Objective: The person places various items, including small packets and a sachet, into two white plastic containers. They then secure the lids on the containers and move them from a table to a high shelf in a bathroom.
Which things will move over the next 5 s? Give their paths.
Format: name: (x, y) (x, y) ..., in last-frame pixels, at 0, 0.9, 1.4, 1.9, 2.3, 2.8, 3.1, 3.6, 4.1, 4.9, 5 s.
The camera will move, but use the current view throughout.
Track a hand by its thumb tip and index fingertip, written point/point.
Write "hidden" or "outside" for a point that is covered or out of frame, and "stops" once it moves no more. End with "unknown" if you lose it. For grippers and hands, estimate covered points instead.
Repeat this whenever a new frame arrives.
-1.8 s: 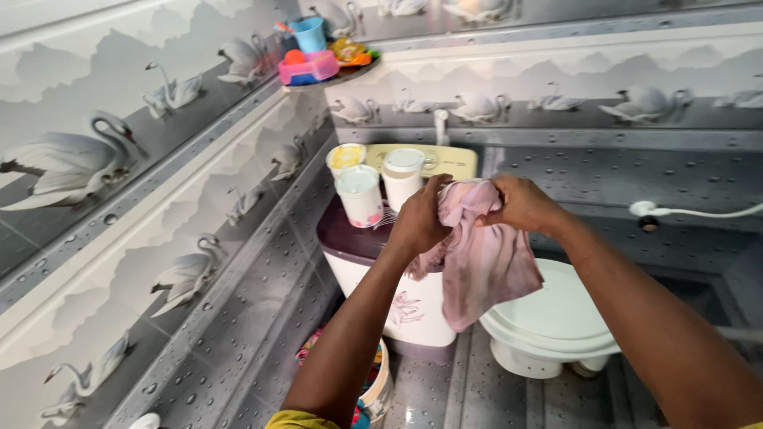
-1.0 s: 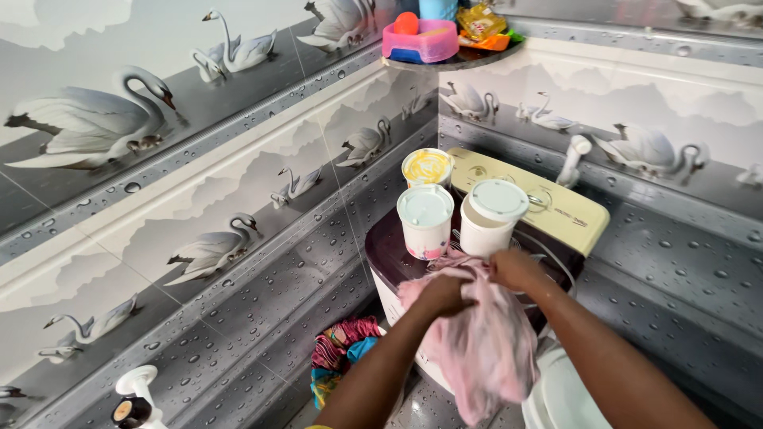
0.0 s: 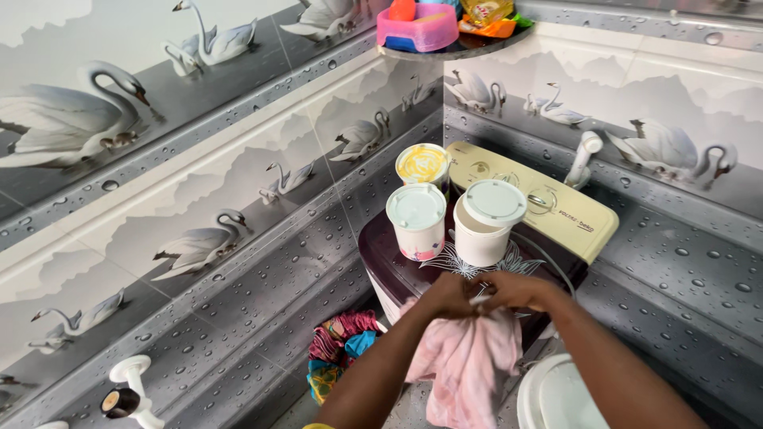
pink cloth: (467, 357) (582, 194) (546, 229) (546, 229) (546, 229) (546, 229) (546, 229) hidden hidden hidden hidden
white plastic container with pink print: (418, 226) (418, 226) (418, 226) (418, 226) (417, 216) (407, 223) (321, 229) outside outside hidden hidden
plain white plastic container: (482, 235) (482, 235) (482, 235) (482, 235) (480, 226) (470, 217) (387, 195) (13, 410) outside outside outside
round white lid: (416, 205) (416, 205) (419, 205) (401, 211) (424, 268) (405, 280) (334, 300) outside outside hidden hidden
round white lid: (495, 201) (495, 201) (494, 200) (526, 187) (534, 258) (517, 258) (438, 259) outside outside outside outside
left hand: (478, 312)/(465, 298) (486, 221)/(479, 204) (410, 208)/(374, 192) (370, 209)/(371, 199) (428, 237)/(428, 212) (408, 249)/(410, 237) (335, 262)/(327, 251) outside outside unknown
right hand: (480, 313)/(467, 289) (571, 151)/(603, 109) (510, 192)/(517, 183) (531, 154)/(516, 155) (478, 241)/(476, 211) (470, 232)/(468, 222) (389, 222)/(389, 212) outside/(59, 410) outside outside outside

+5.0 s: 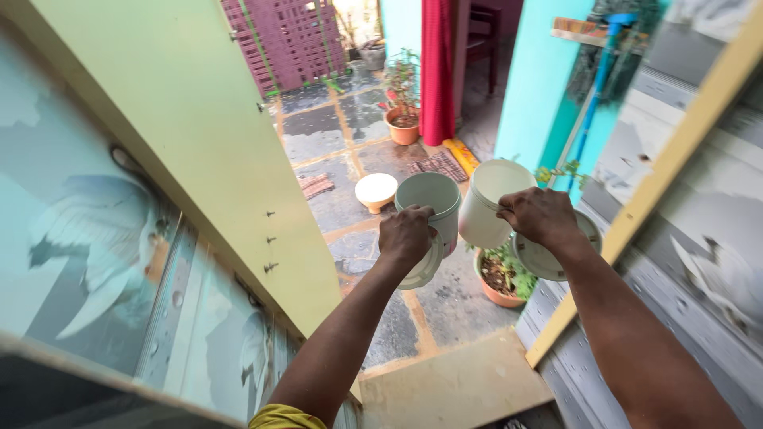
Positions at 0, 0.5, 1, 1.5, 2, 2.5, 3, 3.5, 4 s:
white plastic container with pink print: (430, 209) (407, 150) (410, 88) (412, 66) (401, 62) (392, 62) (433, 32) (461, 12) (500, 1)
plain white plastic container: (495, 203) (453, 145) (450, 80) (452, 59) (434, 61) (427, 60) (456, 30) (481, 12) (516, 4)
round white lid: (422, 261) (401, 186) (397, 116) (403, 94) (391, 87) (385, 82) (419, 49) (442, 25) (479, 14)
round white lid: (556, 244) (503, 165) (493, 96) (490, 72) (467, 72) (451, 72) (472, 42) (492, 26) (523, 17)
left hand: (434, 231)/(433, 220) (409, 162)/(410, 151) (408, 99)/(412, 89) (413, 75)/(413, 66) (399, 74)/(401, 66) (391, 72)/(393, 65) (425, 40)/(428, 34) (450, 18)/(454, 14) (488, 4)/(493, 2)
right hand: (499, 216)/(502, 210) (461, 147)/(462, 146) (453, 84)/(458, 84) (454, 60)/(456, 58) (435, 68)/(438, 61) (427, 62)/(430, 60) (455, 33)/(457, 32) (480, 15)/(484, 15) (516, 4)/(520, 3)

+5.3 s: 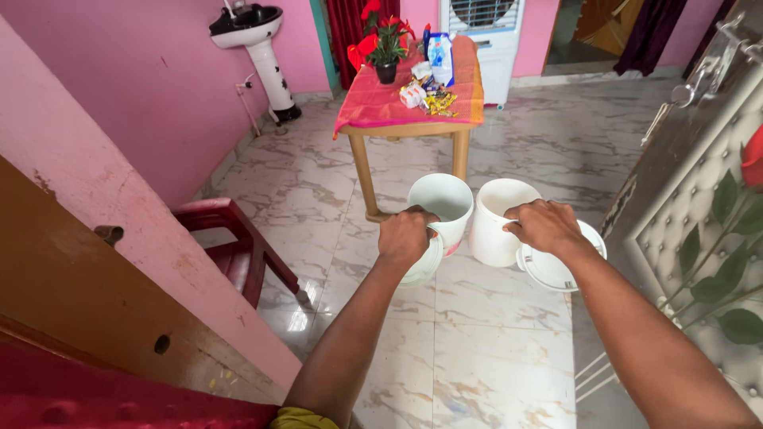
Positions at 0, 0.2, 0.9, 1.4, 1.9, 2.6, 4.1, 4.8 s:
white plastic container with pink print: (442, 210) (444, 199) (434, 178) (421, 116) (379, 95) (366, 80) stops
plain white plastic container: (503, 220) (505, 203) (494, 172) (466, 118) (420, 88) (396, 76) stops
round white lid: (423, 259) (421, 250) (414, 215) (410, 143) (373, 116) (360, 96) (375, 120) (372, 116)
round white lid: (561, 255) (563, 241) (545, 198) (502, 120) (447, 89) (412, 77) (391, 109) (390, 109)
left hand: (431, 234)/(436, 222) (430, 223)/(437, 212) (420, 195)/(427, 184) (415, 128)/(417, 121) (376, 106)/(378, 102) (363, 85)/(365, 83) (370, 115)/(366, 115) (389, 93)/(389, 93)
right hand: (507, 230)/(506, 220) (507, 214)/(506, 203) (499, 180)/(499, 173) (468, 118)/(468, 114) (422, 92)/(424, 91) (395, 77)/(396, 77) (387, 100)/(392, 103) (401, 85)/(401, 85)

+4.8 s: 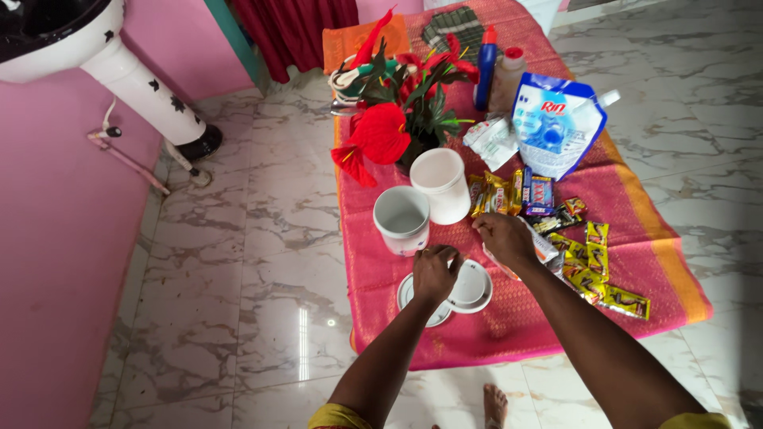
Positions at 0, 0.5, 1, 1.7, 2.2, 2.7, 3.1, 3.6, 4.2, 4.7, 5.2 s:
gold soap packet: (496, 195) (496, 195) (493, 200) (498, 169) (493, 135) (438, 134) (431, 175) (437, 165) (436, 168) (436, 170) (433, 178)
gold soap packet: (478, 194) (478, 194) (478, 194) (478, 194) (478, 194) (478, 194) (478, 194) (478, 194) (474, 210) (480, 137) (440, 174)
left hand: (461, 257)/(457, 254) (467, 199)/(463, 165) (449, 194)/(464, 166) (441, 197)/(458, 172) (439, 194)/(453, 184) (443, 190)/(416, 154) (445, 197)/(427, 171) (446, 199)/(426, 172) (445, 204)/(420, 187) stops
right hand: (480, 226)/(477, 223) (505, 202)/(494, 175) (495, 214)/(486, 180) (499, 187)/(489, 164) (499, 156)/(499, 130) (450, 154)/(449, 123) (440, 180)/(435, 167) (447, 149)/(447, 146) (475, 218)/(482, 183) (484, 135)/(484, 115) (437, 176)/(430, 166)

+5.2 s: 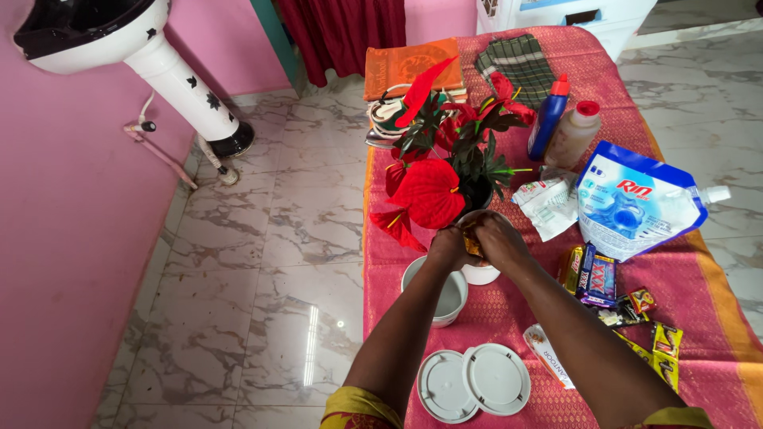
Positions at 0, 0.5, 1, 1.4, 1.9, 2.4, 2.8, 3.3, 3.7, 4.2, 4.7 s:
gold soap packet: (472, 244) (470, 243) (476, 235) (482, 229) stops
gold soap packet: (571, 269) (571, 269) (571, 269) (571, 269) (566, 275) (571, 255) (555, 259) (491, 239) (482, 237) (481, 239) (477, 252)
dark blue soap packet: (585, 271) (585, 271) (585, 271) (585, 271) (585, 271) (585, 271) (585, 271) (585, 271) (585, 271) (585, 271) (558, 267)
left hand: (481, 267)/(457, 235) (482, 269)/(456, 238) (481, 268)/(462, 233) (480, 263)/(459, 234) (541, 263)/(540, 261) (540, 270)/(536, 268) (531, 252)/(532, 247) (468, 240)/(477, 222) (471, 249)/(475, 250) (471, 246)/(468, 250) (522, 243)/(528, 233)
right hand: (477, 239)/(470, 227) (479, 249)/(467, 225) (472, 237)/(461, 226) (502, 220)/(504, 211) (551, 264)/(581, 253) (545, 261)/(562, 234) (557, 254)/(574, 235) (502, 244)/(494, 225) (502, 244)/(490, 230) (496, 250)/(493, 223) (541, 260)/(565, 239)

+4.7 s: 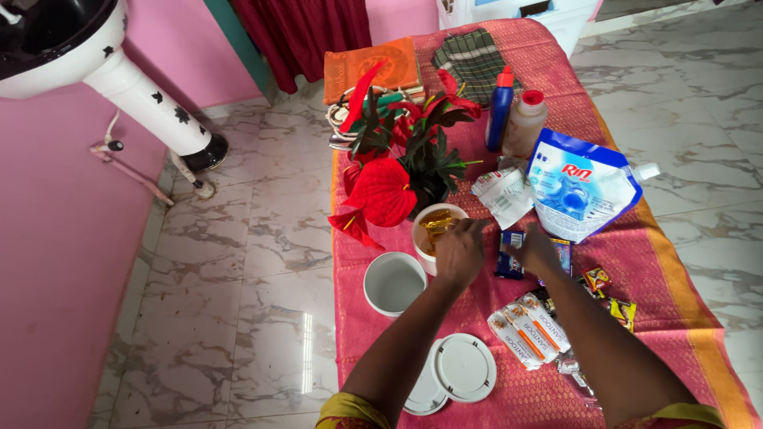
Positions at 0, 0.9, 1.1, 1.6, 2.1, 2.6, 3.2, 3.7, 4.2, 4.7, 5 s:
dark blue soap packet: (511, 254) (522, 237) (523, 235) (451, 226) hidden hidden hidden hidden hidden hidden hidden
blue XXX soap packet: (560, 256) (555, 262) (544, 263) (514, 209) (471, 211) (469, 210) (463, 209) (454, 217) (452, 225) (457, 232) (458, 231)
left hand: (479, 234)/(485, 223) (503, 239)/(490, 219) (507, 243)/(491, 220) (444, 220)/(438, 185) (423, 227)/(422, 208) (440, 234)/(432, 218) (450, 244)/(445, 232) (449, 240)/(444, 233) (452, 238)/(443, 230) (450, 235)/(447, 221) (457, 257)/(463, 248)
right hand: (506, 248)/(529, 226) (545, 245)/(562, 234) (537, 255)/(553, 234) (508, 205)/(524, 173) (470, 210)/(479, 172) (468, 213)/(472, 177) (461, 217)/(463, 183) (456, 227)/(460, 203) (456, 232)/(456, 215) (457, 249)/(459, 235) (482, 257)/(484, 251)

